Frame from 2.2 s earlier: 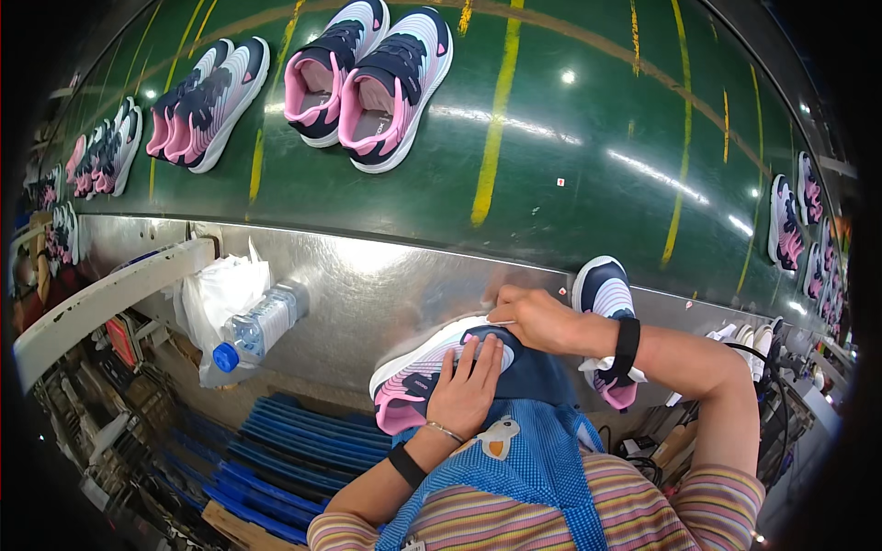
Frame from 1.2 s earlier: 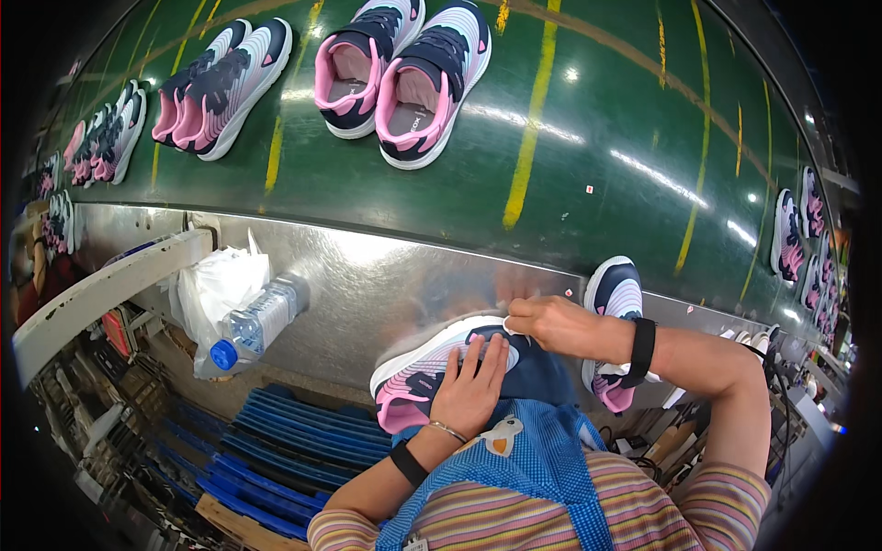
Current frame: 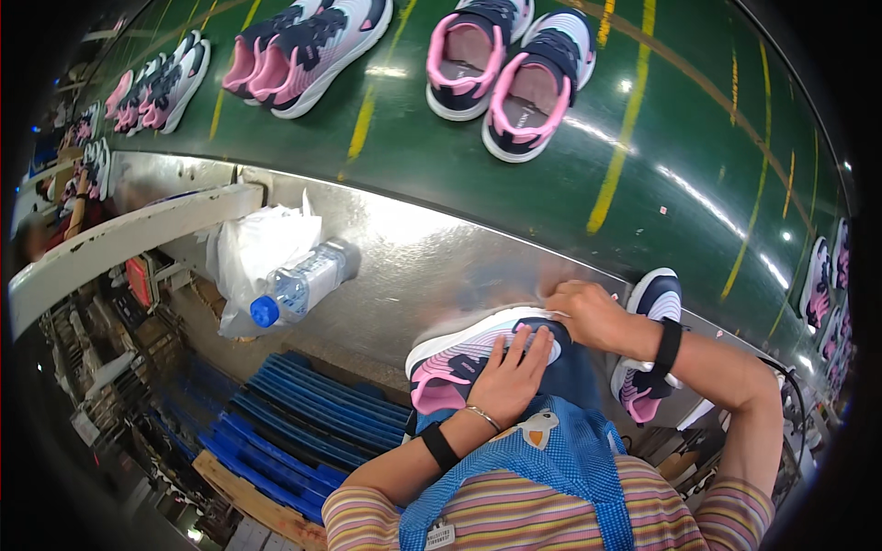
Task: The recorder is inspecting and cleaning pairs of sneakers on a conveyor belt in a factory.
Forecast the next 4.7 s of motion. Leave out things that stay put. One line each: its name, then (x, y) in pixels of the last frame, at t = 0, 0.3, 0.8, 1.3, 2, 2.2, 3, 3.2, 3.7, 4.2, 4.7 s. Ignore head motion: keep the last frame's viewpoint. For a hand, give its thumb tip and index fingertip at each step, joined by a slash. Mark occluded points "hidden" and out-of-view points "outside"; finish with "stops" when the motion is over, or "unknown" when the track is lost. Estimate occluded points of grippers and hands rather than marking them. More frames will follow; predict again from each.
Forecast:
navy, white and pink sneaker (left foot): (471, 358) (473, 356) (502, 351) (522, 323) (555, 315) (554, 316) (558, 338) (559, 339) (544, 305) (521, 298) (528, 330)
navy, white and pink sneaker (right foot): (652, 324) (652, 324) (652, 324) (642, 335) (626, 349) (625, 348) (628, 356) (630, 361) (630, 351) (590, 332) (592, 371)
small white cleaning cloth: (554, 313) (533, 307) (709, 369) (677, 333) stops
left hand: (532, 372)/(546, 337) (533, 372)/(549, 337) (443, 397)/(462, 343) (482, 356)/(492, 347) (532, 329)/(547, 314) (527, 339)/(539, 319) (533, 343)/(550, 336) (537, 345)/(552, 335) (518, 357)/(481, 303) (494, 304)/(486, 264) (493, 359)/(510, 302)
right hand: (560, 319)/(554, 314) (545, 312)/(542, 304) (708, 381)/(718, 373) (640, 374)/(663, 346) (617, 392)/(617, 365) (618, 389)/(618, 362) (654, 384)/(630, 352) (660, 386)/(635, 352) (584, 390)/(659, 377) (621, 352)/(616, 332) (586, 409)/(610, 354)

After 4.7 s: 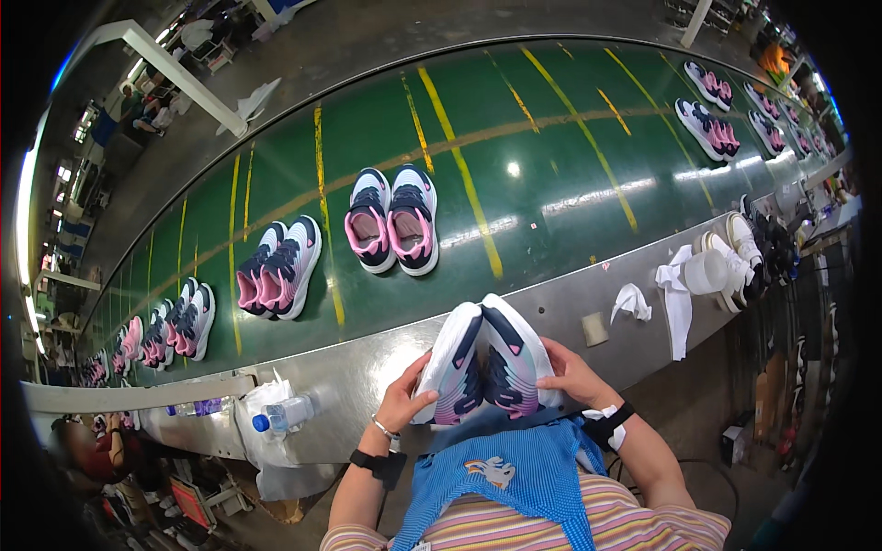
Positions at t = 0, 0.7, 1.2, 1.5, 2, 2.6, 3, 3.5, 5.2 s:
navy, white and pink sneaker (left foot): (452, 365) (446, 364) (447, 340) (436, 357) (436, 351) (440, 346) (441, 341) (439, 345) (594, 72)
navy, white and pink sneaker (right foot): (517, 358) (516, 355) (500, 346) (503, 345) (506, 342) (505, 334) (512, 337) (516, 340) (625, 82)
navy, white and pink sneaker (left foot): (369, 219) (369, 219) (369, 219) (369, 219) (369, 219) (369, 219) (369, 219) (369, 219) (389, 218)
navy, white and pink sneaker (right foot): (413, 219) (413, 219) (413, 219) (413, 219) (413, 219) (413, 219) (413, 219) (413, 219) (432, 241)
left hand: (438, 395)/(431, 356) (412, 386)/(426, 363) (443, 382)/(430, 358) (417, 372)/(440, 358) (437, 378)/(450, 352) (407, 351)/(438, 336) (401, 353)/(437, 340) (425, 379)/(425, 348) (438, 311)/(420, 293)
right hand: (538, 386)/(529, 341) (542, 373)/(523, 344) (522, 374)/(534, 341) unknown

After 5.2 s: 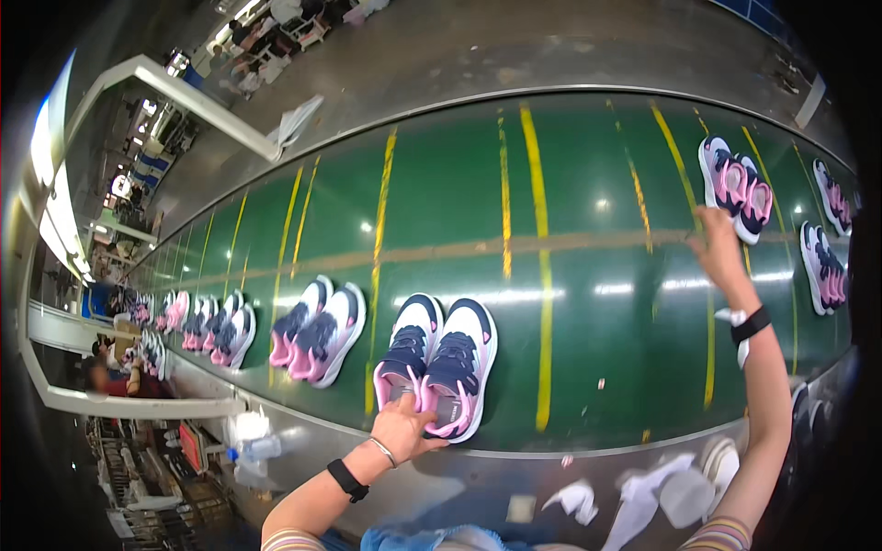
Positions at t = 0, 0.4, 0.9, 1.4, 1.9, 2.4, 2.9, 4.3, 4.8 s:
navy, white and pink sneaker (left foot): (408, 354) (370, 467) (346, 480) (321, 483) (315, 483) (336, 463) (341, 472) (239, 522) (236, 523)
navy, white and pink sneaker (right foot): (459, 368) (428, 489) (421, 508) (411, 508) (407, 511) (429, 482) (422, 478) stops
small white cleaning cloth: (573, 500) (573, 500) (573, 500) (573, 500) (573, 500) (573, 500) (546, 484) (311, 546) (300, 549)
left hand: (442, 439)/(432, 415) (393, 525)/(396, 507) (368, 478)/(352, 448) (340, 470)/(322, 448) (336, 469)/(323, 447) (333, 468)/(333, 441) (339, 443)/(329, 416) (311, 542)/(321, 531) (306, 544)/(318, 533)
right hand: (714, 238)/(718, 204) (427, 526)/(467, 481) (427, 521)/(459, 506) (422, 525)/(442, 513) (414, 527)/(428, 512) (438, 516)/(449, 492) (559, 481)/(569, 475) (334, 544)/(331, 539) (323, 547)/(312, 542)

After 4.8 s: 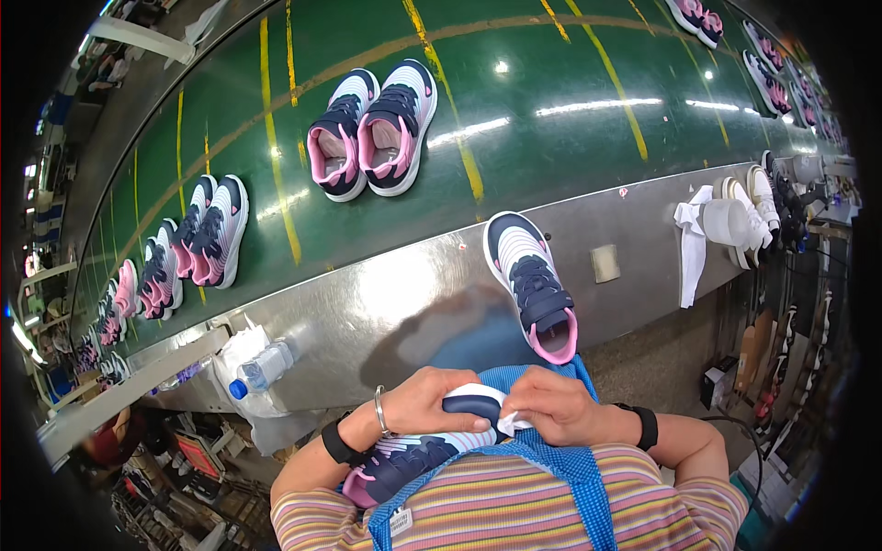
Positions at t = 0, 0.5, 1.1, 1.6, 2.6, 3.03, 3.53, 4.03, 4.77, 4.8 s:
navy, white and pink sneaker (left foot): (420, 448) (408, 448) (389, 452) (381, 466) (417, 314) (402, 312) (394, 316) (377, 327) (354, 323) (355, 325)
navy, white and pink sneaker (right foot): (531, 285) (531, 285) (531, 285) (531, 285) (501, 298) (489, 300) (484, 298) (485, 308) (462, 298) (460, 298)
small white cleaning cloth: (513, 423) (514, 413) (501, 432) (445, 422) (601, 281) stops
left hand: (484, 428)/(480, 405) (456, 426)/(457, 395) (445, 444)/(445, 406) (438, 458)/(444, 369) (411, 365)/(392, 322) (413, 338)/(427, 320) (402, 338)/(421, 318) (374, 337)/(392, 318) (377, 374)/(326, 327) (382, 378)/(330, 327)
right hand: (514, 409)/(503, 409) (517, 405)/(509, 398) (509, 413)/(500, 406) (458, 412)/(446, 412) (522, 350)/(533, 300) (491, 333)/(474, 320) (478, 331)/(462, 323) (491, 331)/(475, 317) (480, 364)/(503, 305) (477, 367)/(499, 306)

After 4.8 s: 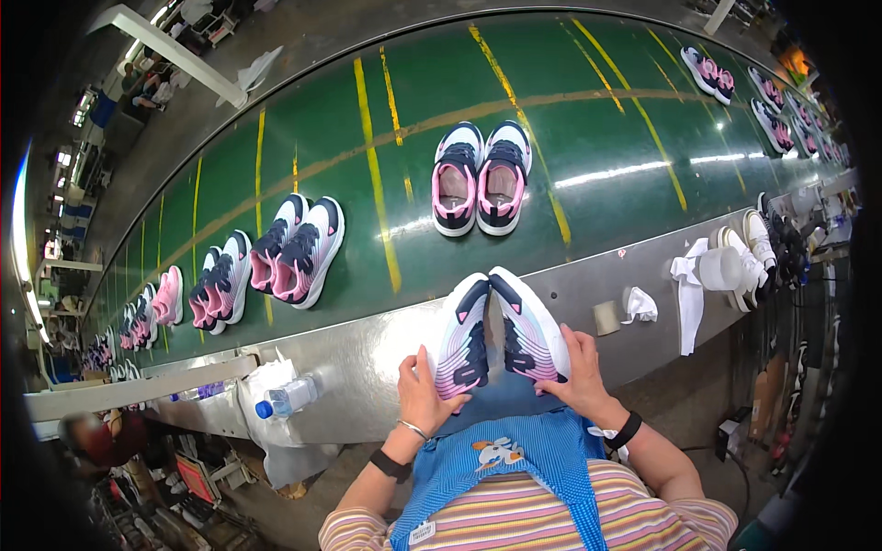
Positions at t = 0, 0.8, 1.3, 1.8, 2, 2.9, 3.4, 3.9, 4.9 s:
navy, white and pink sneaker (left foot): (458, 337) (440, 348) (423, 340) (449, 343) (467, 341) (627, 124) stops
navy, white and pink sneaker (right foot): (531, 326) (527, 332) (519, 322) (506, 316) (522, 318) (663, 120) stops
navy, white and pink sneaker (left foot): (456, 178) (456, 178) (456, 178) (456, 178) (456, 178) (450, 202) (399, 348) (404, 358) (375, 374)
navy, white and pink sneaker (right foot): (503, 176) (503, 176) (503, 176) (503, 176) (503, 176) (509, 211) (462, 344) (476, 357) (467, 372)
left hand: (459, 396)/(419, 346) (419, 343)/(427, 328) (395, 324)/(421, 318) (427, 350)/(446, 345) (449, 351)/(454, 339) (481, 299)/(469, 279) (443, 434)/(441, 402) (397, 376)/(409, 362) (374, 399)/(378, 361)
right hand: (546, 381)/(567, 328) (544, 332)/(539, 311) (553, 307)/(534, 302) (496, 399)/(491, 374) (495, 393)/(481, 377) (815, 235)/(816, 245) (604, 418)/(626, 366) (496, 376)/(490, 358) (485, 376)/(476, 354)

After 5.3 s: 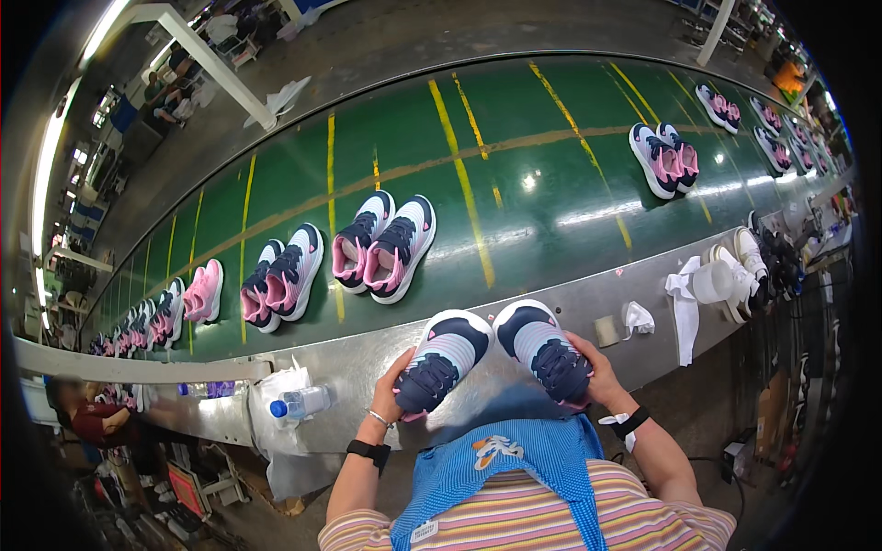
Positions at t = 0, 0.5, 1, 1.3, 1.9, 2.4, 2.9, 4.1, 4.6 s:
navy, white and pink sneaker (left foot): (441, 364) (438, 364) (445, 372) (442, 369) (417, 358) (424, 344) (420, 335) (493, 113) (471, 99)
navy, white and pink sneaker (right foot): (546, 353) (533, 351) (514, 354) (507, 352) (499, 337) (492, 329) (481, 335) (526, 101) (502, 96)
navy, white and pink sneaker (left foot): (361, 241) (361, 241) (361, 241) (361, 241) (361, 241) (361, 241) (361, 241) (361, 241) (356, 285)
navy, white and pink sneaker (right foot): (401, 248) (401, 248) (401, 248) (401, 248) (401, 248) (401, 248) (401, 248) (401, 248) (401, 282)
left hand: (423, 385)/(416, 354) (422, 401)/(409, 361) (426, 378)/(414, 355) (427, 367)/(428, 347) (396, 340)/(416, 339) (393, 330)/(421, 325) (395, 327)/(427, 319) (381, 322)/(375, 289) (397, 362)/(384, 346)
right hand: (565, 370)/(564, 336) (555, 381)/(559, 340) (533, 364)/(536, 333) (520, 356)/(522, 330) (527, 315)/(511, 316) (535, 296)/(509, 295) (524, 307)/(496, 298) (526, 158)/(524, 138) (470, 274)/(475, 240)

